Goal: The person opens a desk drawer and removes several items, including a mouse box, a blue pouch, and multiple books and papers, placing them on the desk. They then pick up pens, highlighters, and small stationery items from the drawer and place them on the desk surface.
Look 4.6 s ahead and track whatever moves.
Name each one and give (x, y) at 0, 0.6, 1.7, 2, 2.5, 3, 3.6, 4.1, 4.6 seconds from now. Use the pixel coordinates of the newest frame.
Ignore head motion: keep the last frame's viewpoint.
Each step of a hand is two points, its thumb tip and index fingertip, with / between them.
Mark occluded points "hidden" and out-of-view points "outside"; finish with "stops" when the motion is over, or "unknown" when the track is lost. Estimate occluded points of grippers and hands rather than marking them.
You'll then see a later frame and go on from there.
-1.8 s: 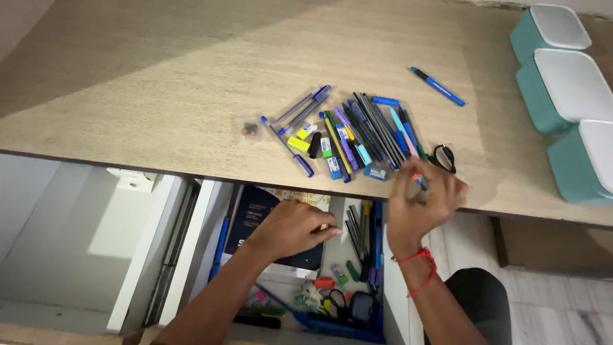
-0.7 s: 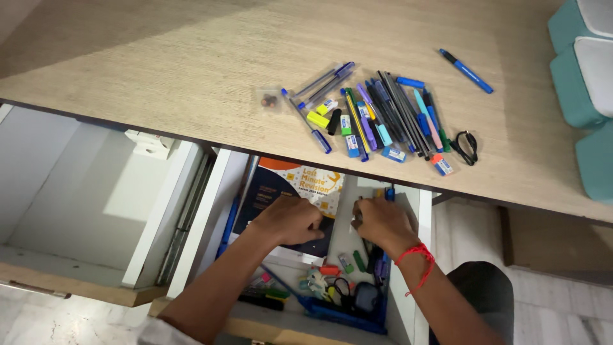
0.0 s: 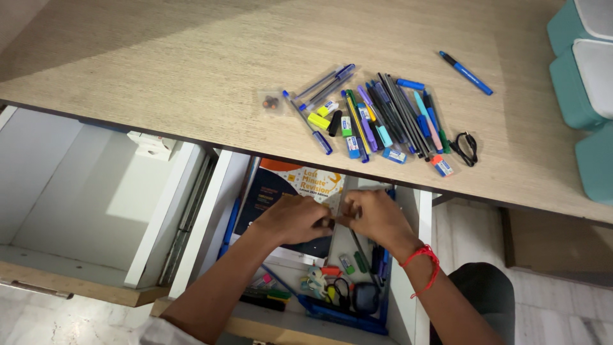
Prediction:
black and silver striped pencil: (357, 241) (346, 221) (301, 148) (305, 153) (397, 135) (405, 119) stops
orange and navy Physics book: (292, 194) (292, 194) (292, 194) (292, 194) (292, 194) (292, 194) (292, 194) (292, 194) (291, 212)
left hand: (327, 234)/(317, 229) (346, 216)/(344, 208) (278, 135)/(288, 141) (280, 137)/(292, 144) (309, 153)/(311, 151) (338, 197)/(339, 193) (341, 201)/(342, 197) (333, 208)/(327, 201) (276, 186)/(267, 179)
right hand: (339, 222)/(348, 213) (337, 198)/(345, 187) (355, 187)/(358, 177) (353, 186)/(359, 173) (415, 163)/(427, 152) (427, 157)/(434, 152) (426, 160)/(434, 150) (421, 166)/(426, 158) (338, 240)/(332, 231)

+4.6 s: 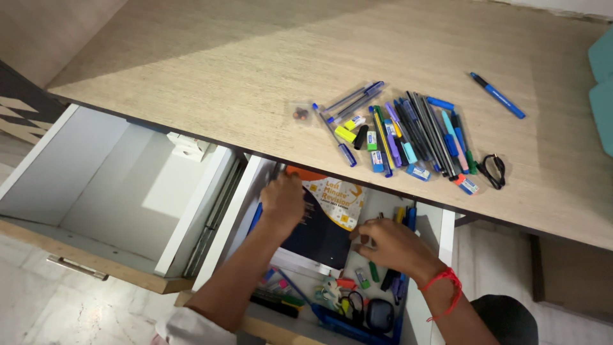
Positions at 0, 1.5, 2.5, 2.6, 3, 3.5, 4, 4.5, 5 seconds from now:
orange and navy Physics book: (318, 216) (335, 230) (236, 278) (217, 229) (199, 141) (158, 131) (178, 76) (176, 28) (150, 28)
white drawer with wooden front: (120, 196) (120, 196) (120, 196) (120, 196) (120, 196) (113, 192) (124, 199) (113, 225) (73, 235)
white computer mouse box: (188, 147) (188, 147) (188, 147) (188, 147) (188, 147) (188, 147) (188, 147) (188, 147) (175, 157)
left hand: (302, 192)/(293, 184) (310, 196)/(312, 197) (201, 236)/(219, 213) (179, 196)/(194, 188) (159, 170)/(152, 155) (135, 233)/(84, 224) (132, 265)/(104, 228) (110, 306)/(94, 272) (167, 188)/(136, 168)
right hand: (359, 249)/(353, 240) (349, 237)/(368, 223) (330, 257)/(335, 220) (314, 236)/(313, 197) (267, 153)/(264, 132) (232, 193)/(224, 166) (204, 133)/(190, 111) (185, 85)/(186, 56) (159, 120)/(147, 87)

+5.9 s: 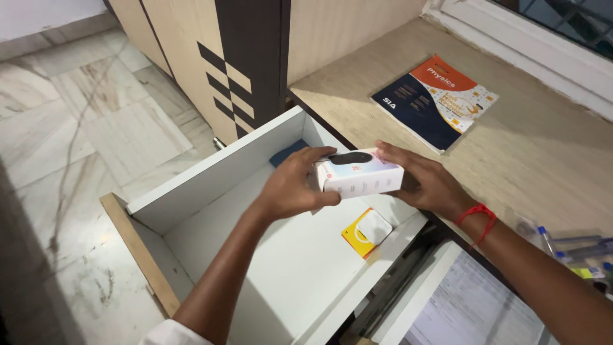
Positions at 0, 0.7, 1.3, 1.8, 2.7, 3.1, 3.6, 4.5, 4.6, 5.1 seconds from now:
white computer mouse box: (358, 172) (349, 108) (344, 94) (337, 91) stops
flat blue pouch: (287, 153) (287, 153) (310, 158) (317, 158) (338, 162) (338, 153) (421, 78) (394, 88) (390, 87) (388, 88)
left hand: (333, 199)/(329, 152) (320, 218)/(305, 190) (307, 201)/(309, 182) (316, 178)/(316, 180) (329, 137)/(323, 125) (303, 117)/(310, 127) (298, 126)/(312, 147) (345, 226)/(343, 217) (350, 241)/(342, 223) (355, 241)/(347, 223)
right hand: (383, 194)/(379, 149) (380, 134)/(377, 103) (361, 127)/(357, 99) (358, 125)/(372, 92) (342, 169)/(336, 159) (348, 155)/(347, 145) (434, 102)/(431, 103) (408, 114)/(406, 93) (403, 118)/(404, 94) (410, 116)/(416, 95)

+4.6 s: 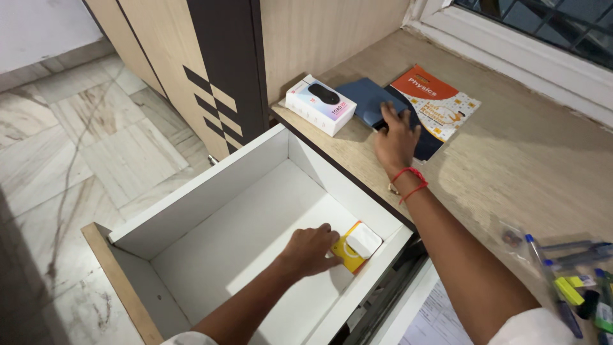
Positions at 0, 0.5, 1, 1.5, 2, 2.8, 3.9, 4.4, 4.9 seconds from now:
white drawer with wooden front: (249, 247) (249, 247) (249, 247) (249, 247) (312, 223) (345, 203) (340, 205) stops
flat blue pouch: (369, 101) (367, 102) (376, 114) stops
white printed paper: (436, 319) (436, 319) (436, 319) (436, 319) (436, 319) (436, 319) (436, 319) outside outside
left hand: (339, 260)/(331, 241) (345, 259)/(336, 240) (350, 233)/(342, 227) (385, 191)/(377, 188) (372, 291)/(364, 249) (413, 264)/(418, 213) outside outside outside
right hand: (384, 131)/(383, 107) (390, 129)/(394, 108) (385, 189)/(400, 159) (469, 328)/(479, 276) outside/(521, 336) outside outside outside outside

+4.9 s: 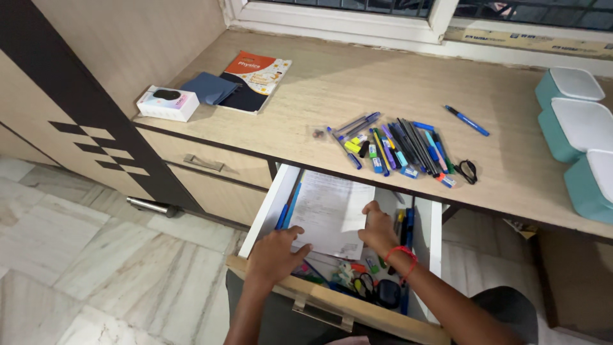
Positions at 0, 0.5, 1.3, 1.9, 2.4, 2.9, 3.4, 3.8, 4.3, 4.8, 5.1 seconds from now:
white printed paper: (331, 214) (333, 210) (339, 231) (348, 215) (291, 103) (275, 82) (268, 78) (272, 77) (253, 76) (243, 74) (237, 73)
left hand: (310, 248)/(301, 234) (291, 210)/(275, 201) (261, 223)/(263, 215) (249, 225)/(251, 220) (250, 217)/(244, 205) (253, 214)/(249, 205) (252, 214)/(248, 204) (255, 216)/(252, 207) (259, 218)/(255, 210) (259, 216)/(255, 207) (257, 212)/(254, 202)
right hand: (359, 230)/(365, 210) (359, 238)/(357, 229) (359, 274)/(358, 254) (372, 277)/(375, 246) (312, 133)/(309, 124) (300, 95)/(297, 87) (297, 81)/(303, 64) (302, 82)/(304, 69) (281, 85)/(286, 75) (263, 88)/(271, 78) (251, 105)/(252, 90)

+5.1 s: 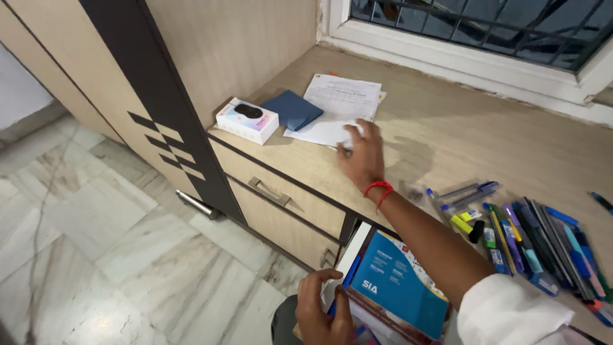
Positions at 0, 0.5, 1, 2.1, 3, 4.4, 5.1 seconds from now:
flat blue pouch: (292, 110) (290, 111) (276, 99) stops
teal and yellow Chemistry book: (399, 284) (399, 284) (399, 284) (399, 284) (411, 290) (419, 295) (436, 303)
left hand: (336, 288)/(336, 276) (343, 299)/(343, 285) (349, 292)/(350, 283) (359, 284)/(361, 273) (393, 324)/(376, 316) (394, 338)/(381, 323) (385, 336)/(387, 297)
right hand: (341, 146)/(347, 129) (317, 128)/(313, 127) (313, 126)/(312, 110) (331, 108)/(338, 87) (434, 344)/(438, 307) outside/(435, 341) outside/(462, 338)

